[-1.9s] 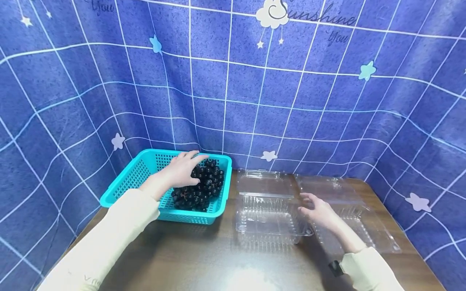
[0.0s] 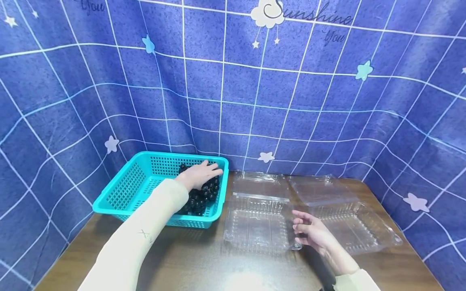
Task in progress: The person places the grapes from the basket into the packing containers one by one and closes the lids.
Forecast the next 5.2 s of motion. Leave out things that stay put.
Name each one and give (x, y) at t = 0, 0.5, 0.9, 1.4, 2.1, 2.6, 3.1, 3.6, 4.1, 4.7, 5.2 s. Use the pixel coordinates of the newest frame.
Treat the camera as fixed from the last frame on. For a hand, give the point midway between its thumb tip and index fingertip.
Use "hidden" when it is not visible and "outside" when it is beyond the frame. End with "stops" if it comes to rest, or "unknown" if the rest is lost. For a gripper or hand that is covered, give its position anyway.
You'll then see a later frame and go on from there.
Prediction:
large bunch of black grapes: (205, 179) (204, 178) (202, 177) (201, 177) (200, 174) (198, 171) (201, 165) (205, 163) (219, 166) (238, 177) (251, 188)
left hand: (207, 179) (208, 176) (202, 175) (200, 173) (197, 168) (195, 159) (197, 152) (201, 150) (214, 153) (232, 164) (246, 174)

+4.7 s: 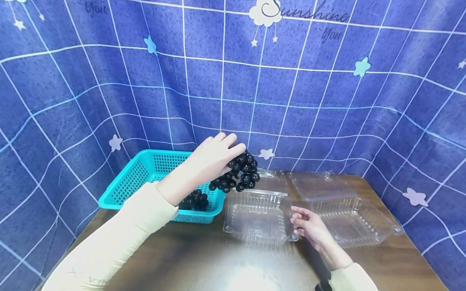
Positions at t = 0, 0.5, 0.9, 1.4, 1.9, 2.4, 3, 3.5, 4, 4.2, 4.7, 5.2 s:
large bunch of black grapes: (237, 172) (250, 183) (259, 196) (263, 209) (262, 217) (262, 218) (263, 218) (266, 218) stops
left hand: (232, 160) (246, 169) (255, 182) (260, 196) (262, 204) (264, 203) (267, 203) (273, 202) (274, 206) (274, 208) (271, 207) (264, 200)

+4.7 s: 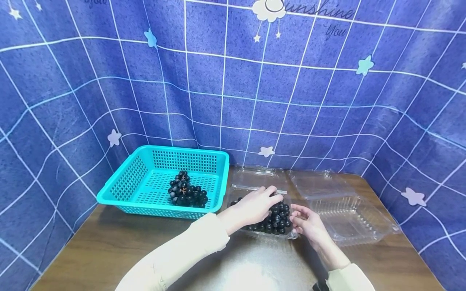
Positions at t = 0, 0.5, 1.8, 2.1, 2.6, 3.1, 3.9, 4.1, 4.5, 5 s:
left hand: (271, 205) (264, 198) (244, 213) (237, 219) (228, 227) (221, 229) (223, 222) stops

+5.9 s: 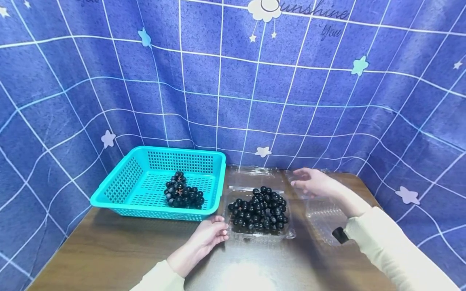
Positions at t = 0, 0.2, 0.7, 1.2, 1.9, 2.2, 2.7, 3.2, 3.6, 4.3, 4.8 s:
right hand: (288, 179) (285, 171) (283, 164) (281, 163) (279, 171) (278, 173) (277, 175) (275, 179) (276, 177) (278, 172) (279, 170)

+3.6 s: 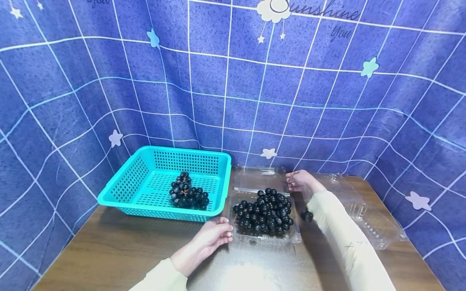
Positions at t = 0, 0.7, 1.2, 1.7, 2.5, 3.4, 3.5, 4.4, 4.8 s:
right hand: (282, 180) (283, 174) (285, 172) (285, 166) (287, 151) (290, 157) (291, 158) (295, 171) (297, 179)

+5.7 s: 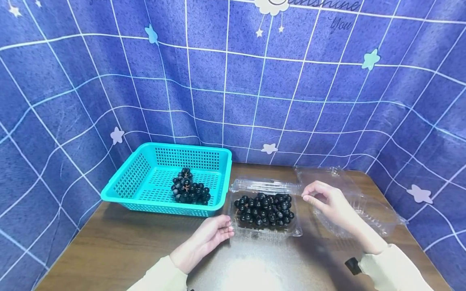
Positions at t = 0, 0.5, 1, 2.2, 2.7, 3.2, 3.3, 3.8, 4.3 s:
right hand: (299, 198) (297, 212) (295, 220) (292, 227) (295, 220) (295, 219) (295, 219) (296, 220) (292, 228)

